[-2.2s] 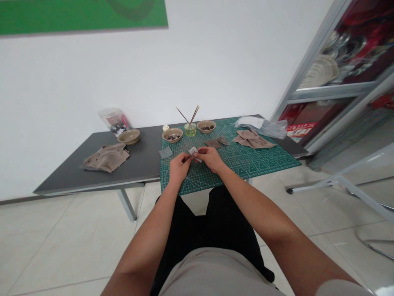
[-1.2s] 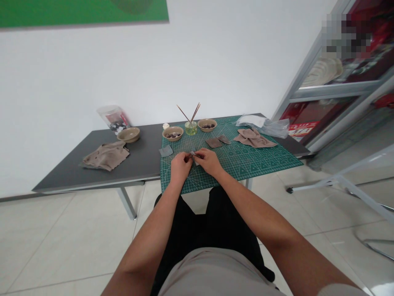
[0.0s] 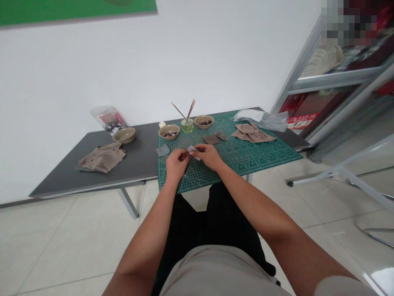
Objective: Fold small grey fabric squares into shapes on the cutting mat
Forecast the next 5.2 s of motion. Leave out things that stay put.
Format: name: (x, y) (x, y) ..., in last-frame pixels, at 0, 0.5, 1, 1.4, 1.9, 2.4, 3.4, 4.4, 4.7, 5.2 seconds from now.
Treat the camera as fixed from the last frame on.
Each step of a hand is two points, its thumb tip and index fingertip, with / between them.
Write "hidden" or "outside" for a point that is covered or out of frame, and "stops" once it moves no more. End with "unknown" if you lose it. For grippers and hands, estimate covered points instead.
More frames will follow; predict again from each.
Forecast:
small grey fabric square: (191, 150) (194, 151) (196, 149) (194, 151) (195, 151) (194, 151) (194, 158) (196, 157) stops
left hand: (188, 156)/(189, 154) (189, 156)/(190, 156) (188, 154)/(187, 152) (189, 155)/(188, 154) (191, 157)/(189, 156) (184, 151)/(181, 149) (191, 158)/(194, 155) stops
right hand: (190, 153)/(190, 153) (189, 154)/(190, 152) (192, 149)/(192, 149) (191, 151)/(191, 151) (191, 153)/(191, 151) (191, 150)/(193, 148) (195, 158)/(194, 158) (199, 158)/(198, 160) (200, 158)/(199, 159) (200, 153)/(197, 149)

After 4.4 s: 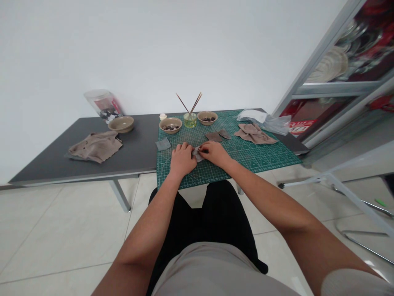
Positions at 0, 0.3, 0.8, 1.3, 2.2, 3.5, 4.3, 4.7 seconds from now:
small grey fabric square: (198, 154) (198, 153) (199, 153) (201, 153) (199, 154) (192, 148) (199, 136) (196, 137)
left hand: (194, 155)/(195, 153) (194, 156)/(195, 153) (194, 156)/(195, 151) (197, 156)/(195, 152) (196, 155)/(195, 151) (190, 150)/(186, 148) (193, 140)/(196, 139) (179, 142)/(168, 132)
right hand: (200, 155)/(199, 157) (202, 155)/(200, 157) (202, 150)/(199, 146) (204, 146)/(204, 142) (202, 152)/(200, 149) (212, 145)/(213, 142) stops

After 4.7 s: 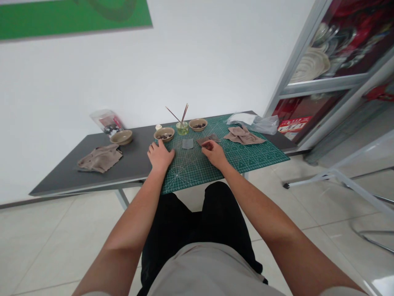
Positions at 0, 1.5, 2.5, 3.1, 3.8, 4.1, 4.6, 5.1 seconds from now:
small grey fabric square: (154, 152) (185, 161) (187, 154) (180, 155) (177, 156) (180, 156) (183, 151) (179, 155)
left hand: (172, 149)/(162, 141) (186, 159)/(187, 157) (178, 156)/(178, 156) (178, 157)/(178, 160) (178, 159)/(177, 162) (179, 157)/(179, 158) (179, 157)/(179, 153) (179, 159)/(179, 160)
right hand: (203, 149)/(203, 147) (185, 159)/(188, 151) (188, 157)/(188, 152) (185, 159)/(179, 152) (182, 161)/(174, 152) (183, 159)/(178, 152) (187, 154)/(185, 148) (184, 159)/(177, 152)

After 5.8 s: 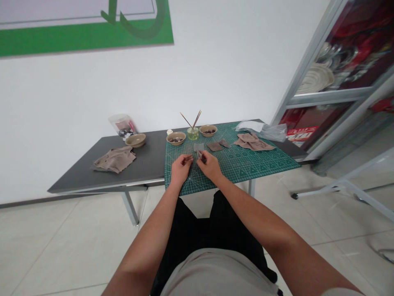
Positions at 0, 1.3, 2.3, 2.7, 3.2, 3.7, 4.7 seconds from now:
small grey fabric square: (199, 155) (197, 162) (196, 164) (199, 157) (201, 154) (201, 153) (196, 168)
right hand: (199, 160)/(199, 159) (197, 160)/(193, 160) (196, 161)/(193, 161) (198, 158)/(198, 158) (201, 153)/(198, 152) (203, 152)/(201, 152) (192, 174)/(192, 165)

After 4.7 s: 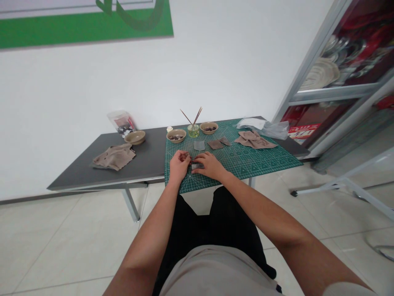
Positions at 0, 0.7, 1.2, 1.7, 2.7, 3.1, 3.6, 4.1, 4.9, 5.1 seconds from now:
small grey fabric square: (196, 166) (198, 158) (204, 152) (202, 156) (200, 165) stops
left hand: (190, 156)/(188, 155) (190, 156)/(188, 154) (189, 156)/(188, 154) (190, 156)/(190, 154) (195, 162)/(197, 161) stops
right hand: (192, 172)/(192, 163) (198, 158)/(195, 157) (204, 155)/(201, 146) (199, 160)/(199, 150) (198, 162)/(196, 161) (199, 165)/(198, 164) (203, 163)/(203, 163) (202, 162)/(202, 163) (200, 165)/(200, 166) (201, 165)/(203, 166)

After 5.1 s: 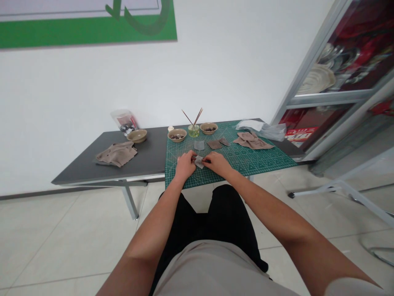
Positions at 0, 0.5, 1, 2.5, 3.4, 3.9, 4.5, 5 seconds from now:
small grey fabric square: (199, 162) (198, 163) (200, 163) (190, 147) (176, 149) (176, 149) hidden hidden
thin wooden stick: (198, 117) (198, 117) (198, 117) (198, 117) (197, 117) (197, 117) (205, 109) (212, 140)
left hand: (192, 162)/(196, 158) (194, 161)/(198, 158) (195, 162)/(200, 153) (192, 152)/(193, 143) (197, 155)/(198, 153) (192, 153)/(193, 151) (191, 152)/(190, 149) (192, 151)/(191, 148)
right hand: (200, 164)/(202, 165) (201, 161)/(201, 161) (208, 151)/(209, 149) (201, 149)/(203, 145) unknown

